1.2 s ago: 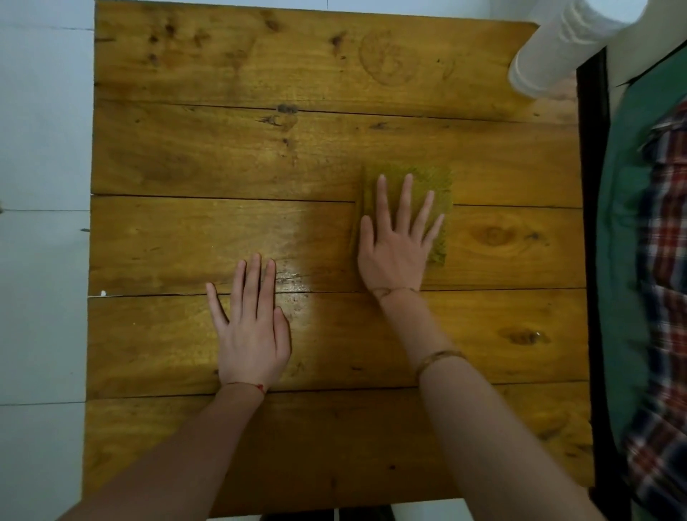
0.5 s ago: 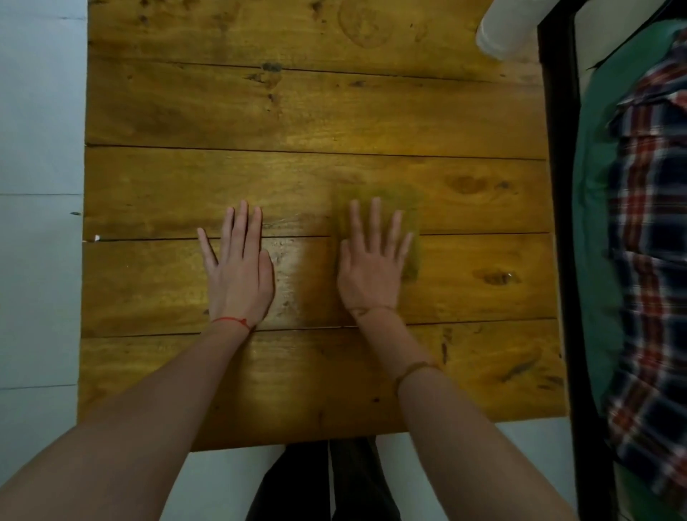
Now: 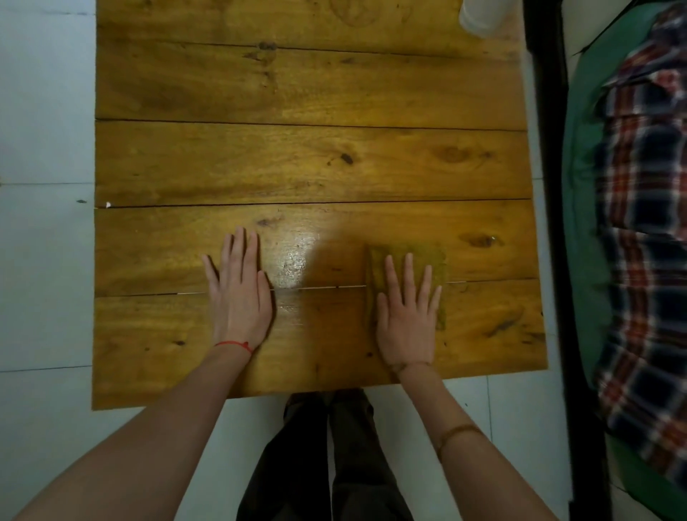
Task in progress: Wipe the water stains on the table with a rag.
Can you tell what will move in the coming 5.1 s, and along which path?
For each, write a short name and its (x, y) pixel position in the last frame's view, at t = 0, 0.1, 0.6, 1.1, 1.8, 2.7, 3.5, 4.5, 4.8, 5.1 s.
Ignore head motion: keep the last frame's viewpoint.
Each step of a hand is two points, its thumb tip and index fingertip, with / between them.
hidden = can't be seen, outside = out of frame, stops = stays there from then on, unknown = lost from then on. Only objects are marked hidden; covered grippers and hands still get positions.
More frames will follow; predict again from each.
yellow-green rag: (407, 288) (422, 265) (378, 229) (344, 172) (345, 144) (383, 179) (331, 272) (330, 257) (329, 274) (329, 272)
left hand: (257, 269)/(247, 233) (262, 272)/(252, 235) (264, 223)/(254, 185) (261, 196)/(250, 159) (260, 198)/(250, 160) (261, 196)/(251, 159) (259, 281)/(247, 242) (266, 312)/(256, 284) (307, 303)/(290, 304) (314, 286)/(297, 300)
right hand: (385, 295)/(398, 260) (397, 269)/(415, 238) (357, 243)/(360, 207) (318, 189)/(322, 155) (329, 164)/(332, 128) (356, 193)/(367, 158) (307, 295)/(309, 257) (304, 281)/(303, 243) (362, 274)/(364, 255) (362, 277)/(383, 270)

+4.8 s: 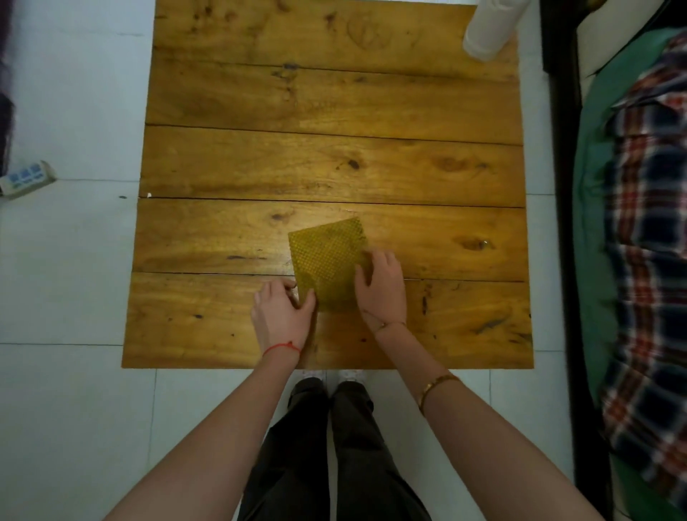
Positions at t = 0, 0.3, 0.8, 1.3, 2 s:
yellow-green rag: (331, 263) (331, 262) (332, 258) (287, 193) outside
left hand: (310, 288)/(295, 289) (317, 274)/(301, 285) (312, 272)/(307, 271) (253, 201)/(253, 189) (149, 11)/outside
right hand: (360, 264)/(363, 249) (361, 268)/(381, 264) (357, 263)/(368, 264) (300, 193)/(302, 184) (210, 12)/outside

